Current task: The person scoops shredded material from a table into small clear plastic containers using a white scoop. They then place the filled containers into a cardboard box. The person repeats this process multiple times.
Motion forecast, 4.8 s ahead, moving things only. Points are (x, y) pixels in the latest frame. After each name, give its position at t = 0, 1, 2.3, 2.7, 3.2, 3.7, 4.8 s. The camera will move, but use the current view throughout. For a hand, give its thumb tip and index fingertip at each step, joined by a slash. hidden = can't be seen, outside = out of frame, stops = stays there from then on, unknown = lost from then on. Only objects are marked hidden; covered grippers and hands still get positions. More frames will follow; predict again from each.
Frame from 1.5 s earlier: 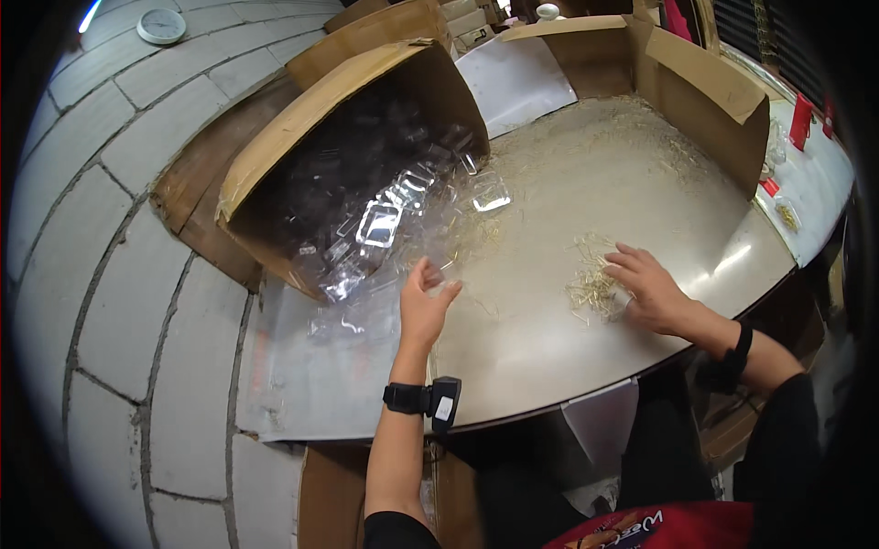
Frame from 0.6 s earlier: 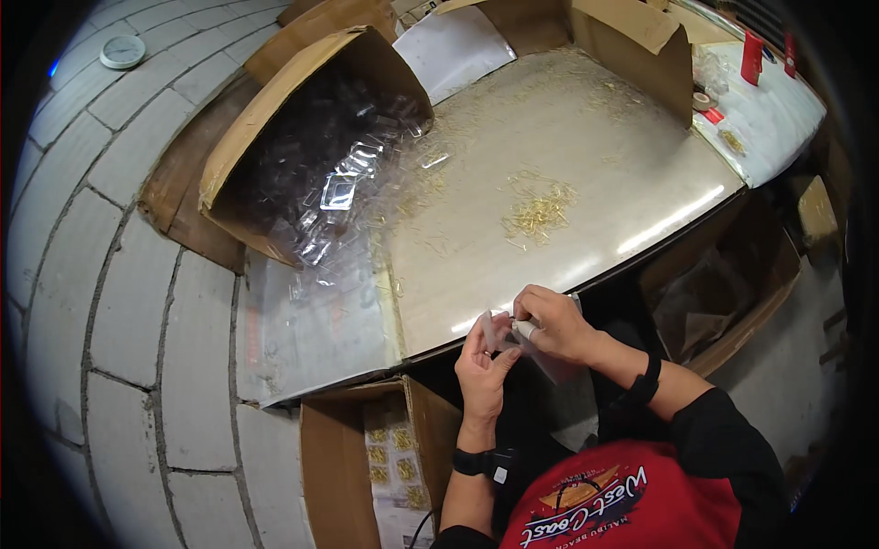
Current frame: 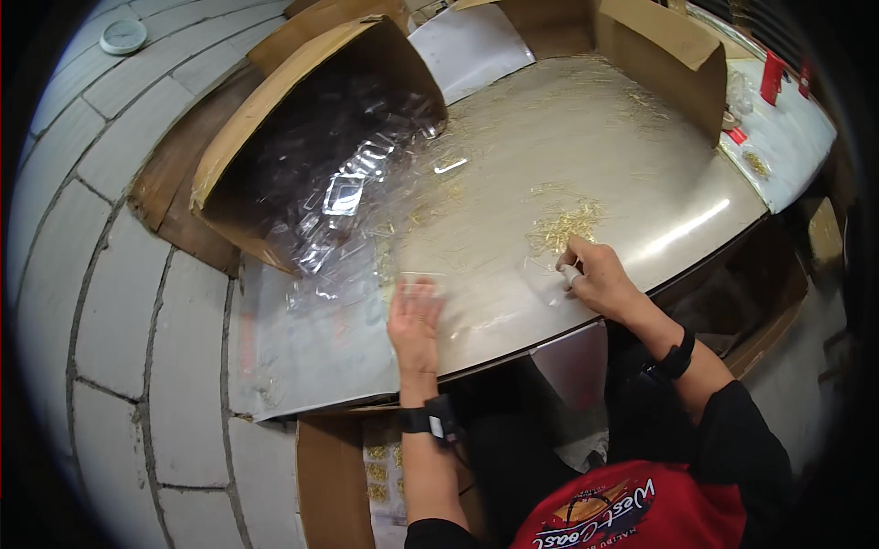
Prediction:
clear plastic container: (419, 290) (556, 429) (591, 420) (584, 438) (571, 420) (572, 430) (580, 442)
pile of gold metal pins: (566, 225) (538, 261) (589, 418) (577, 434) (562, 431) (569, 429) (578, 441)
left hand: (427, 298)/(409, 281) (536, 419)/(541, 414) (566, 401)/(584, 400) (563, 414)/(581, 413) (550, 401)/(569, 391) (548, 408)/(568, 401) (548, 410)/(581, 409)
right hand: (568, 274)/(565, 266) (549, 267)/(539, 239) (629, 352)/(618, 339) (608, 430)/(587, 416) (582, 436)/(566, 420) (596, 419)/(585, 403) (580, 418)/(569, 414)

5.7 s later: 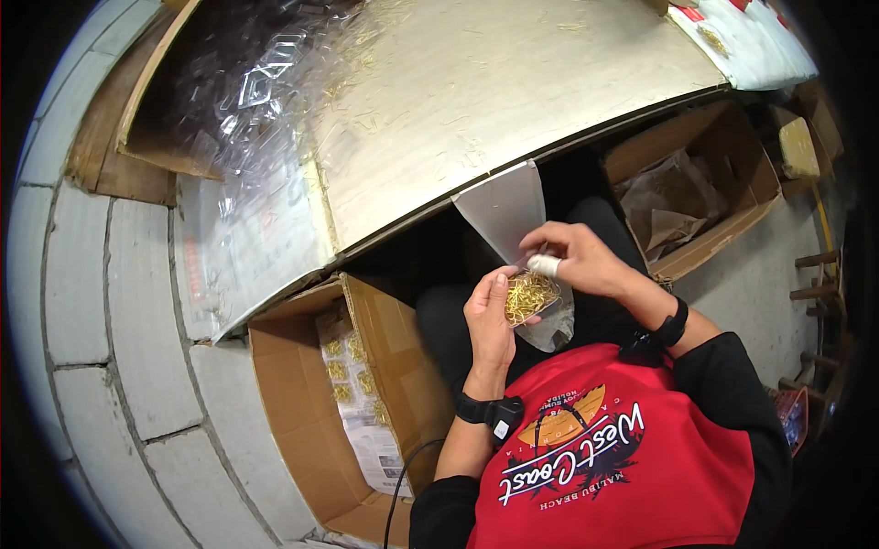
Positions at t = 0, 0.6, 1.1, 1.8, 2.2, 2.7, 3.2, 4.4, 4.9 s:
clear plastic container: (530, 298) (520, 291) (519, 292) (518, 297) (517, 302) (514, 281) (513, 278) (417, 318) (328, 414)
pile of gold metal pins: (529, 296) (518, 291) (518, 292) (515, 294) (516, 301) (513, 282) (513, 278) (416, 319) (328, 414)
left hand: (498, 275)/(516, 269) (492, 276)/(505, 267) (520, 286)/(511, 269) (485, 279)/(508, 265) (485, 276)/(507, 263) (478, 274)/(505, 261) (479, 276)/(494, 261) (392, 342)/(396, 296) (308, 426)/(315, 410)
right hand: (536, 263)/(527, 249) (542, 266)/(542, 253) (543, 279)/(538, 271) (527, 297)/(501, 259) (544, 308)/(500, 273) (542, 303)/(535, 283) (538, 314)/(527, 307) (481, 303)/(446, 280) (522, 255)/(473, 241)

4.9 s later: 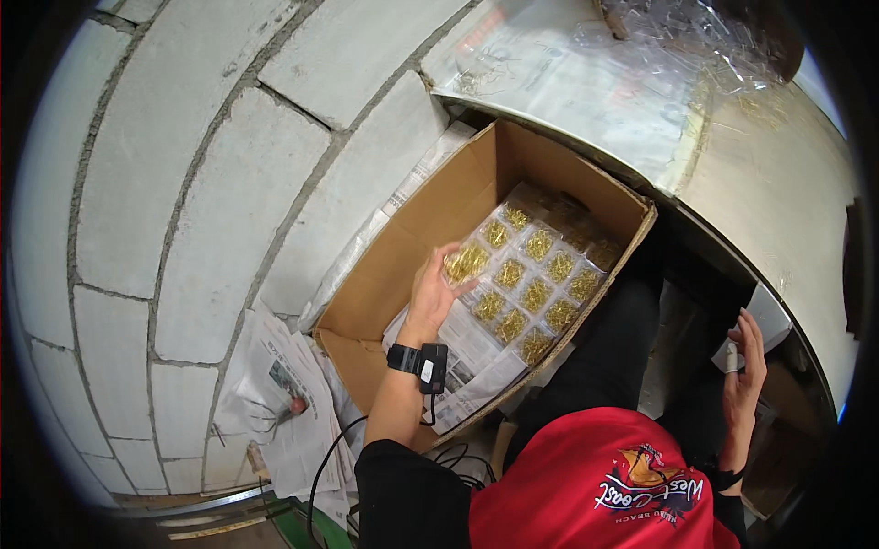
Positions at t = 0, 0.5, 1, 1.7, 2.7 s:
clear plastic container: (466, 262) (450, 286) (460, 281) (465, 289) (469, 290)
pile of gold metal pins: (466, 262) (450, 286) (460, 281) (465, 289) (471, 291)
left hand: (436, 249)/(457, 245) (441, 295)/(440, 295) (448, 298)/(447, 295) (448, 290)/(453, 274) (468, 275)/(465, 274)
right hand: (736, 356)/(740, 316) (706, 350)/(703, 321) (703, 367)/(705, 345) (693, 370)/(694, 352) (682, 369)/(682, 350)

